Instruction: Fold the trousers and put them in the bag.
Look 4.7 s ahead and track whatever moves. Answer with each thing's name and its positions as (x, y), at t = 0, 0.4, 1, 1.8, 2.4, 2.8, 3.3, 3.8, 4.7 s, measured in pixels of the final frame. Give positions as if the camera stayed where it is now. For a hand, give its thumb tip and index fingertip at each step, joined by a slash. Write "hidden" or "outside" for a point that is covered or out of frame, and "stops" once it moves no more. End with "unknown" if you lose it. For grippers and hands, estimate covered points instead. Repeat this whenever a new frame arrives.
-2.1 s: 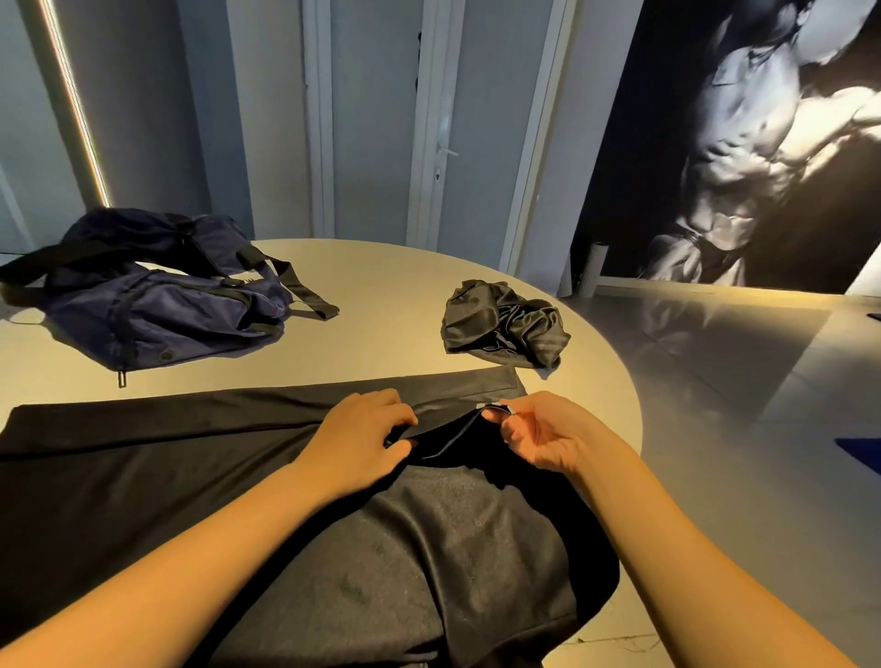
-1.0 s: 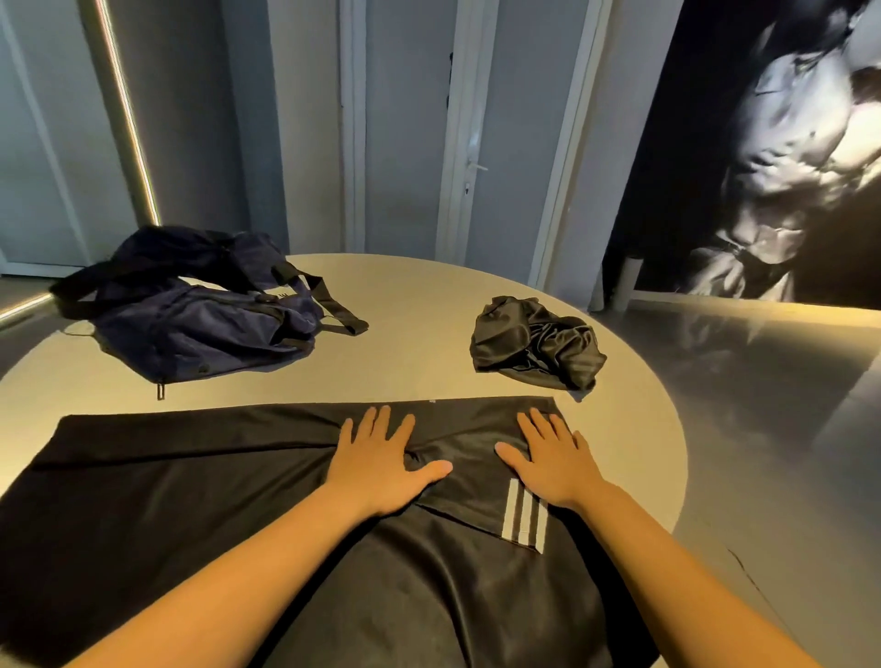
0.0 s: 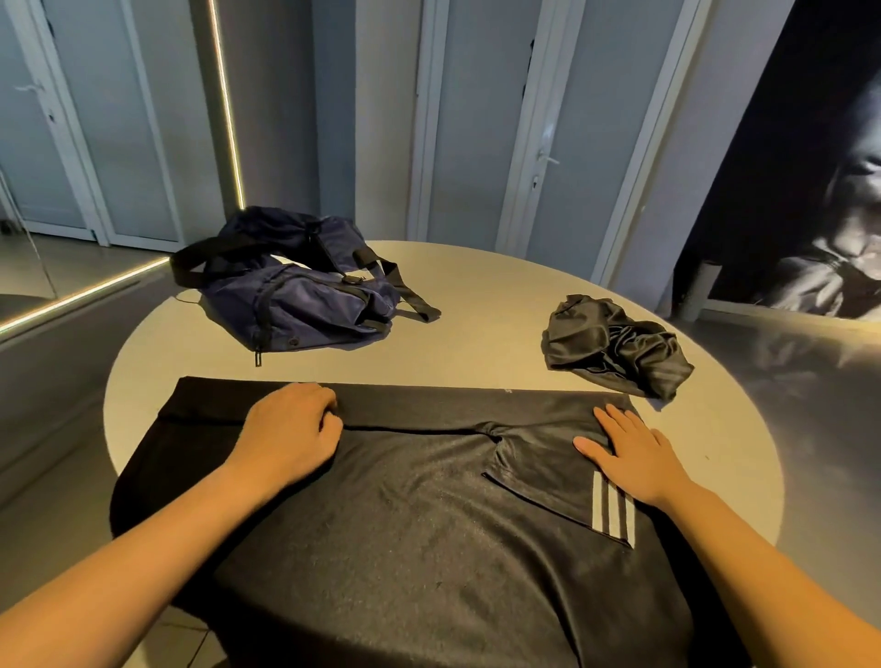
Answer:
black garment with three white stripes: (420, 516) (412, 509) (399, 484) (404, 518) (416, 510) (424, 528) (446, 581) (450, 610) (445, 484)
left hand: (335, 408)/(334, 409) (344, 401)/(303, 375) (306, 382)/(258, 360) (501, 455)/(474, 406) (642, 587)/(613, 506) (649, 586)/(607, 507) outside/(708, 626) outside (576, 367)/(567, 400)
right hand: (576, 435)/(596, 407) (488, 411)/(518, 391) (482, 394)/(511, 375) (588, 405)/(597, 389) (726, 644)/(696, 627) outside outside (856, 661)/(803, 618) (717, 503)/(729, 522)

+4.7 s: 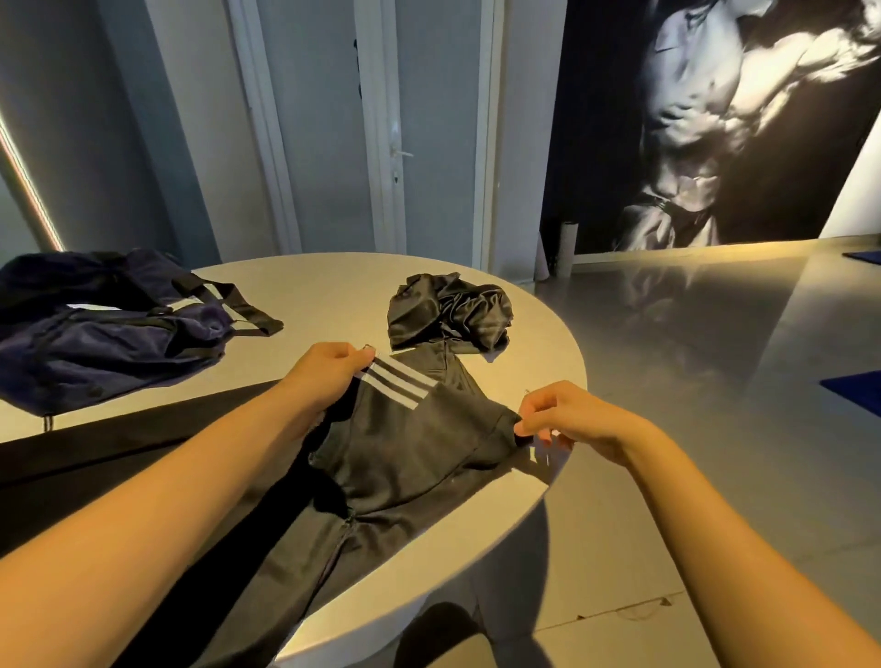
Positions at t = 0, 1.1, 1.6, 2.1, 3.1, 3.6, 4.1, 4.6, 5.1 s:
black garment with three white stripes: (262, 489) (277, 486) (275, 484) (279, 488) (227, 508) (229, 515) (229, 520) (232, 524) (212, 533)
left hand: (374, 342)/(371, 374) (380, 380)/(364, 404) (380, 380)/(364, 405) (383, 386)/(365, 409) (275, 475)/(264, 477) outside outside outside outside/(122, 631)
right hand: (514, 426)/(525, 439) (533, 441)/(540, 453) (527, 431)/(534, 444) (536, 428)/(546, 438) (408, 425)/(430, 442) (322, 481)/(346, 455) (327, 477)/(348, 457) (328, 479)/(346, 460) (170, 624)/(174, 607)

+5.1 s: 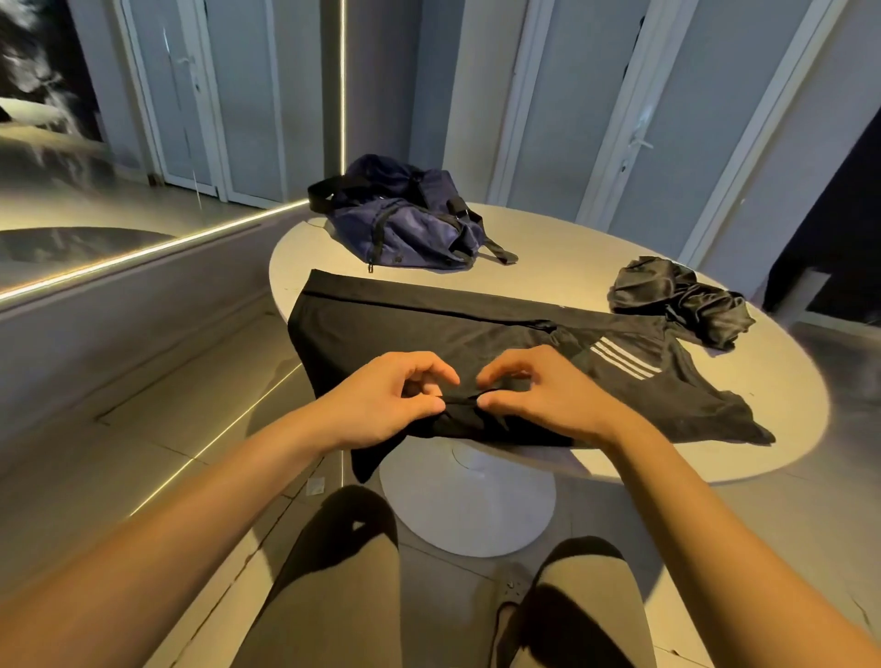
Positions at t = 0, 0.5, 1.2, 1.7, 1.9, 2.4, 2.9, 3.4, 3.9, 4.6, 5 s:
left hand: (443, 400)/(460, 382) (362, 425)/(377, 408) (293, 357)/(303, 372) (291, 350)/(294, 383) (299, 358)/(295, 392) (292, 334)/(291, 364) (299, 334)/(287, 333) (432, 359)/(419, 333) (412, 354)/(416, 331) (402, 355)/(406, 358) (440, 346)/(442, 334)
right hand: (479, 395)/(476, 391) (480, 388)/(479, 400) (478, 378)/(506, 397) (490, 374)/(514, 390) (488, 377)/(512, 390) (486, 370)/(512, 385) (544, 344)/(551, 353) (607, 361)/(639, 362) (666, 345)/(662, 353) (553, 377)/(563, 387) (584, 338)/(586, 331)

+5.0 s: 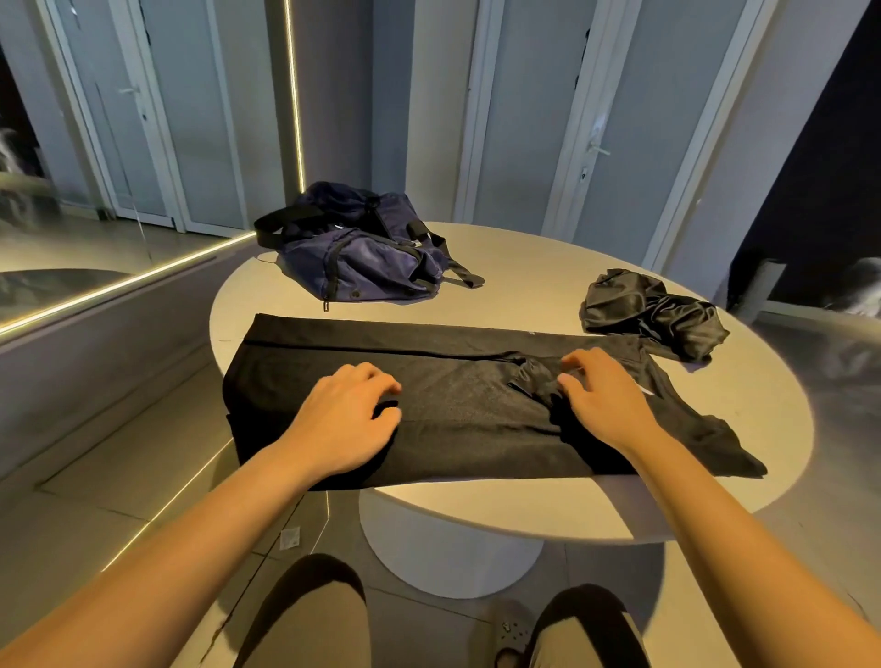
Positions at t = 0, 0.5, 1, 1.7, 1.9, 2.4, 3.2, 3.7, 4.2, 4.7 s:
black garment with three white stripes: (461, 402) (471, 395) (472, 394) (462, 400) (463, 400) (445, 412) (441, 430) (453, 438) (482, 432) (532, 407)
left hand: (401, 400)/(403, 382) (459, 404)/(440, 364) (432, 413)/(416, 364) (261, 418)/(234, 393) (274, 432)/(279, 441) (222, 431)/(219, 435) (220, 362)/(210, 391) (242, 364)/(232, 376) (254, 319)/(244, 321) (442, 283)/(437, 279)
right hand: (558, 372)/(559, 363) (573, 385)/(594, 370) (589, 377)/(605, 363) (517, 393)/(538, 369) (447, 410)/(458, 382) (384, 410)/(387, 391) (230, 430)/(224, 433) (291, 434)/(271, 440) (357, 436)/(342, 438) (539, 433)/(513, 422)

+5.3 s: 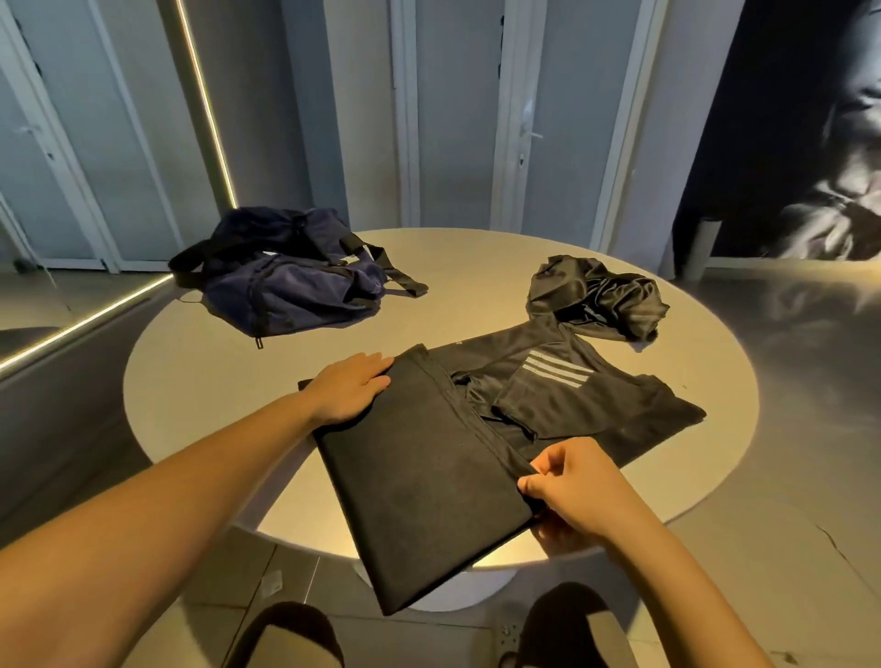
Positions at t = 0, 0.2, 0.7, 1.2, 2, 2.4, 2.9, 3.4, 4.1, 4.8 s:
black garment with three white stripes: (475, 434) (440, 440) (436, 436) (440, 432) (440, 435) (442, 436) (444, 436) (438, 433) (436, 456) (444, 477)
left hand: (385, 377)/(389, 359) (350, 391)/(345, 373) (342, 427)/(339, 399) (345, 442)/(349, 398) (377, 377)/(359, 349) (391, 350)/(378, 323) (383, 352)/(371, 327) (353, 402)/(352, 378) (277, 564)/(298, 515) (227, 367)/(249, 351)
right hand: (522, 484)/(540, 495) (524, 478)/(539, 484) (541, 419)/(548, 412) (541, 410)/(542, 408) (503, 378)/(514, 376) (493, 345)/(505, 326) (498, 348)/(517, 332) (543, 380)/(557, 359) (613, 529)/(615, 514) (687, 404)/(673, 396)

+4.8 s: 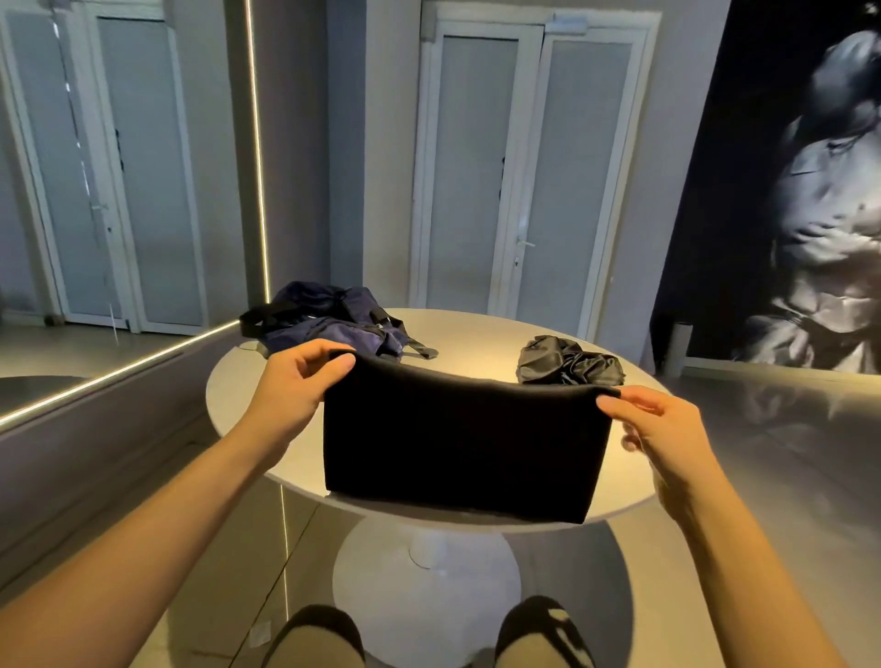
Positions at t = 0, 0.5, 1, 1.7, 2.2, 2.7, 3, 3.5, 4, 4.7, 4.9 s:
black garment with three white stripes: (461, 441) (457, 441) (456, 468) (453, 466) (458, 457) (451, 447) (447, 444) (439, 437) (430, 439) (435, 423) (428, 428)
left hand: (347, 359)/(360, 351) (386, 357)/(384, 371) (382, 402)/(372, 408) (369, 402)/(368, 394) (436, 422)/(428, 401) (436, 419)/(418, 399) (428, 424)/(414, 401) (406, 417)/(403, 401) (400, 421)/(390, 405) (393, 424)/(379, 413) (380, 466)/(377, 439)
right hand: (601, 396)/(595, 393) (541, 380)/(541, 387) (534, 420)/(543, 423) (526, 411)/(529, 419) (521, 398)/(526, 400) (485, 430)/(499, 411) (483, 424)/(498, 405) (439, 453)/(448, 422) (429, 499)/(419, 480) (443, 456)/(437, 465) (466, 448)/(459, 456)

